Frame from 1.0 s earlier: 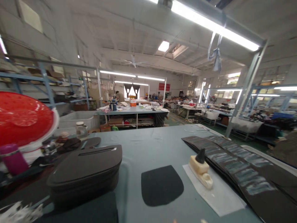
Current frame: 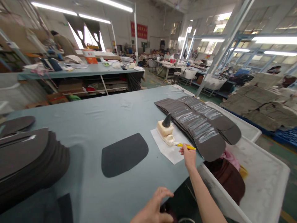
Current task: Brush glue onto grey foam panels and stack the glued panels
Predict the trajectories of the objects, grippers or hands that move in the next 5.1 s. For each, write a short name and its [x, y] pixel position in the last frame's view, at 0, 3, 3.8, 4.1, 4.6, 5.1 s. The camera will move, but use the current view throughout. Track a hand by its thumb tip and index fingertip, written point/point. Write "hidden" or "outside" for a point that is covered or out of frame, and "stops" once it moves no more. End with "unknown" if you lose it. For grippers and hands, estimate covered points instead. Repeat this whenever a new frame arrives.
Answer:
yellow-handled glue brush: [185, 146] [21, 154] outside outside [16, 126] [11, 152]
left hand: [169, 213]/[169, 200] outside outside outside outside outside
right hand: [183, 144]/[183, 145] outside/[22, 155] unknown

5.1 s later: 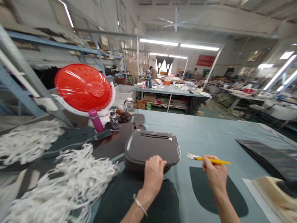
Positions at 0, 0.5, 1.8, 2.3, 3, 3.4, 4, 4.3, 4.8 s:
yellow-handled glue brush: [208, 160] [145, 157] [151, 132] [187, 147] [177, 154] [194, 160] [267, 204] [256, 196] [247, 186]
grey slotted foam panel: [153, 147] [153, 147] [153, 147] [153, 147] [146, 142] [169, 147] [225, 188] [224, 198] [218, 192]
left hand: [166, 165]/[166, 170] [131, 148]/[135, 142] [146, 149]/[148, 145] [158, 146]/[160, 146] [146, 141]/[145, 139] [194, 169]/[186, 149] [231, 188]/[224, 181] [216, 194]/[209, 194] [207, 190]/[198, 181]
right hand: [204, 156]/[203, 159] [142, 157]/[142, 157] [152, 130]/[151, 131] [185, 144]/[183, 142] [173, 154]/[171, 154] [189, 157]/[187, 158] [258, 200]/[258, 197] [251, 196]/[250, 194] [245, 191]/[242, 186]

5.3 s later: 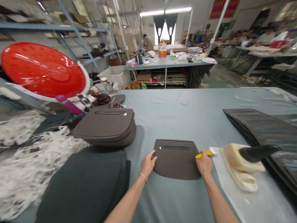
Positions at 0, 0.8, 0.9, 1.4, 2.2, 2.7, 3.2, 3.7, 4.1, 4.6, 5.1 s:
yellow-handled glue brush: [205, 154] [204, 154] [205, 153] [204, 153] [204, 153] [203, 152] [203, 152] [206, 148] [202, 162] [131, 175] [158, 170]
grey slotted foam panel: [177, 159] [175, 158] [176, 159] [176, 158] [176, 158] [176, 158] [176, 158] [176, 155] [175, 150] stops
dark green fabric piece: [81, 186] [81, 186] [81, 186] [81, 186] [81, 186] [81, 186] [81, 186] [81, 186] [81, 186] [54, 207] [93, 197]
left hand: [156, 157]/[154, 151] [157, 156]/[153, 151] [157, 156]/[153, 151] [156, 155]/[154, 151] [156, 156]/[154, 151] [156, 156]/[154, 151] [156, 156]/[154, 151] [156, 153]/[155, 148] [125, 175]/[119, 165] [106, 183]/[109, 176] [107, 177]/[106, 176]
right hand: [200, 156]/[200, 154] [201, 156]/[200, 154] [201, 156]/[200, 154] [200, 157]/[200, 154] [200, 157]/[199, 154] [200, 156]/[199, 154] [200, 156]/[199, 154] [198, 151]/[200, 150] [193, 164]/[194, 163] [122, 183]/[128, 178] [154, 177]/[152, 174]

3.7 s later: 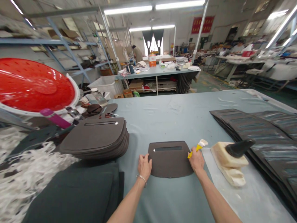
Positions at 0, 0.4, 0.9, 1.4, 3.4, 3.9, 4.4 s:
yellow-handled glue brush: [197, 149] [194, 163] [124, 186] [152, 176] [271, 203] [185, 177] [88, 148]
grey slotted foam panel: [170, 159] [113, 149] stops
dark green fabric piece: [72, 195] [72, 195] outside [74, 219] outside stops
left hand: [150, 159]/[149, 154] [117, 186]/[110, 177] [96, 198]/[99, 189] [97, 191]/[97, 190] unknown
right hand: [190, 153]/[192, 151] [186, 166]/[187, 165] [113, 195]/[120, 189] [148, 184]/[146, 182] [270, 201]/[264, 198] unknown

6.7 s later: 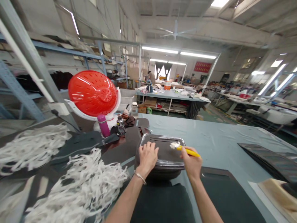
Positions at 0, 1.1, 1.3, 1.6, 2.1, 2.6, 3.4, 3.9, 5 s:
yellow-handled glue brush: [185, 150] [165, 132] [161, 132] [199, 142] [198, 148] [190, 154] outside [284, 221] [257, 192]
grey slotted foam panel: [162, 151] [162, 151] [162, 151] [162, 151] [161, 150] [161, 148] outside [228, 222] [223, 209]
left hand: [157, 150]/[155, 147] [158, 153]/[158, 150] [157, 153]/[158, 149] [161, 151]/[161, 150] [183, 146]/[181, 149] [174, 140]/[174, 138] [212, 216]/[212, 207] [224, 209]/[215, 203] [213, 199]/[207, 196]
right hand: [183, 149]/[183, 149] [164, 132]/[163, 132] [162, 132]/[161, 132] [197, 141]/[196, 141] [195, 146]/[192, 144] [186, 152]/[184, 153] outside [275, 219]/[274, 217] [254, 196]/[251, 192]

